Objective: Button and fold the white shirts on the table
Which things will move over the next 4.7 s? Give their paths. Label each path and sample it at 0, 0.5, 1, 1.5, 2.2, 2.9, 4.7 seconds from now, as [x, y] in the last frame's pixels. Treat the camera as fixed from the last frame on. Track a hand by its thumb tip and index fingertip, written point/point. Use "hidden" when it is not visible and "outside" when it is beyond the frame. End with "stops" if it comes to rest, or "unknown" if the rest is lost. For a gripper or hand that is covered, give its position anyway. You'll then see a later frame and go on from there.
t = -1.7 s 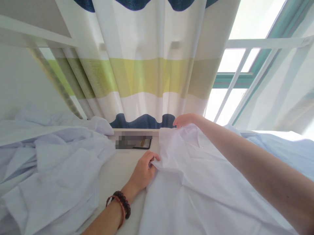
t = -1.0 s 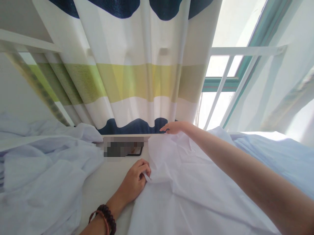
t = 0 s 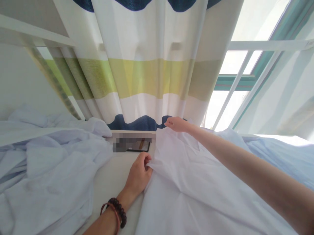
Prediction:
white button-up shirt: [206, 188] [205, 190] [205, 190] [206, 194] [207, 192] [213, 202] [199, 186]
left hand: [150, 165]/[151, 162] [143, 160]/[146, 155] [150, 165]/[148, 164] [154, 170]/[152, 172] [144, 166]/[156, 159] [150, 165]/[157, 157] [143, 164]/[144, 163]
right hand: [164, 125]/[167, 127] [159, 125]/[160, 123] [158, 136]/[161, 136] [161, 135]/[163, 141] [173, 130]/[170, 129] [260, 189]/[260, 182] [160, 124]/[161, 123]

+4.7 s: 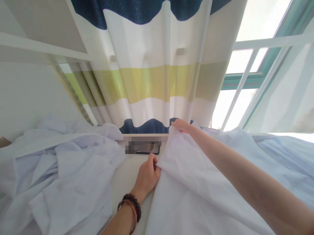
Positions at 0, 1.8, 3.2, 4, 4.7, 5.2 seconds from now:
white button-up shirt: [215, 187] [218, 189] [218, 191] [215, 182] [220, 187] [229, 189]
left hand: [157, 165]/[157, 164] [158, 167]/[156, 167] [155, 167]/[158, 165] [158, 160]/[158, 163] [161, 163]/[164, 159] [196, 197]/[196, 174]

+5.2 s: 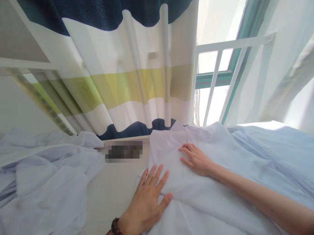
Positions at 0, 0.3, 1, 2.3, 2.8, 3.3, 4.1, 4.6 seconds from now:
white button-up shirt: [197, 183] [198, 183] [192, 182] [206, 195] [220, 190] [215, 191] [211, 185] [211, 187]
left hand: [168, 196]/[169, 173] [159, 172]/[159, 162] [137, 172]/[140, 173] [196, 183]/[202, 176] [274, 201]/[276, 207] [237, 184]/[233, 185] [244, 200]/[246, 199] [243, 196]/[237, 206]
right hand: [181, 158]/[177, 151] [172, 145]/[170, 143] [156, 129]/[158, 129] [252, 169]/[241, 166] [281, 165]/[271, 163] [265, 222]/[256, 202] [257, 199]/[257, 199] [250, 200]/[246, 190]

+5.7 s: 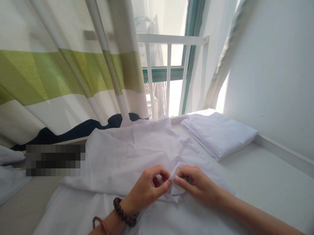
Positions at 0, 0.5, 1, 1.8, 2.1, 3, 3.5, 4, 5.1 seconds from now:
left hand: [174, 182]/[170, 184] [174, 181]/[172, 184] [175, 183]/[172, 185] [177, 194]/[172, 185] [174, 187]/[171, 187] [173, 179]/[173, 183] [173, 183]/[173, 185] [174, 188]/[174, 187] [171, 188]/[173, 187]
right hand: [175, 179]/[183, 188] [176, 191]/[178, 190] [176, 184]/[182, 191] [174, 176]/[184, 190] [176, 182]/[176, 184] [177, 180]/[176, 182] [175, 183]/[175, 186] [175, 184]/[176, 183] [175, 184]/[177, 183]

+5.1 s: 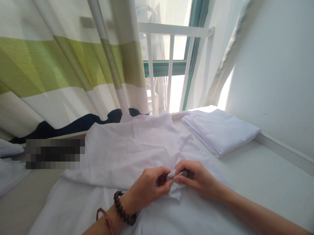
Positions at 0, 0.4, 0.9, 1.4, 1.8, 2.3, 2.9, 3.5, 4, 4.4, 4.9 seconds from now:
left hand: [171, 183]/[173, 182] [169, 179]/[172, 177] [168, 180]/[173, 179] [168, 181]/[174, 181] [171, 181]/[173, 179] [171, 178]/[171, 178] [170, 177]/[173, 177] [171, 180]/[172, 181] [172, 177]/[172, 180] [172, 176]/[173, 176] [171, 179]/[171, 178]
right hand: [175, 179]/[177, 178] [174, 177]/[174, 174] [179, 178]/[175, 179] [181, 180]/[175, 184] [179, 178]/[177, 179] [177, 177]/[179, 178] [177, 178]/[175, 177] [177, 177]/[176, 178] [178, 177]/[178, 179] stops

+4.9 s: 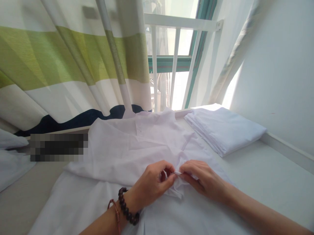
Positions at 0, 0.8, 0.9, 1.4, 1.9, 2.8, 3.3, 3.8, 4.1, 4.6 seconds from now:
left hand: [174, 176]/[174, 175] [172, 182]/[174, 181] [173, 182]/[174, 181] [173, 182]/[174, 182] [173, 182]/[174, 183] [173, 180]/[174, 178] [175, 182]/[178, 181] [177, 188]/[178, 175] [174, 194]/[181, 167] [174, 194]/[182, 170]
right hand: [182, 177]/[181, 178] [181, 179]/[181, 179] [181, 180]/[181, 180] [181, 182]/[180, 182] [181, 180]/[180, 181] [185, 179]/[181, 181] [186, 177]/[184, 175] [205, 164]/[205, 170] [225, 156]/[225, 164] [218, 158]/[218, 161]

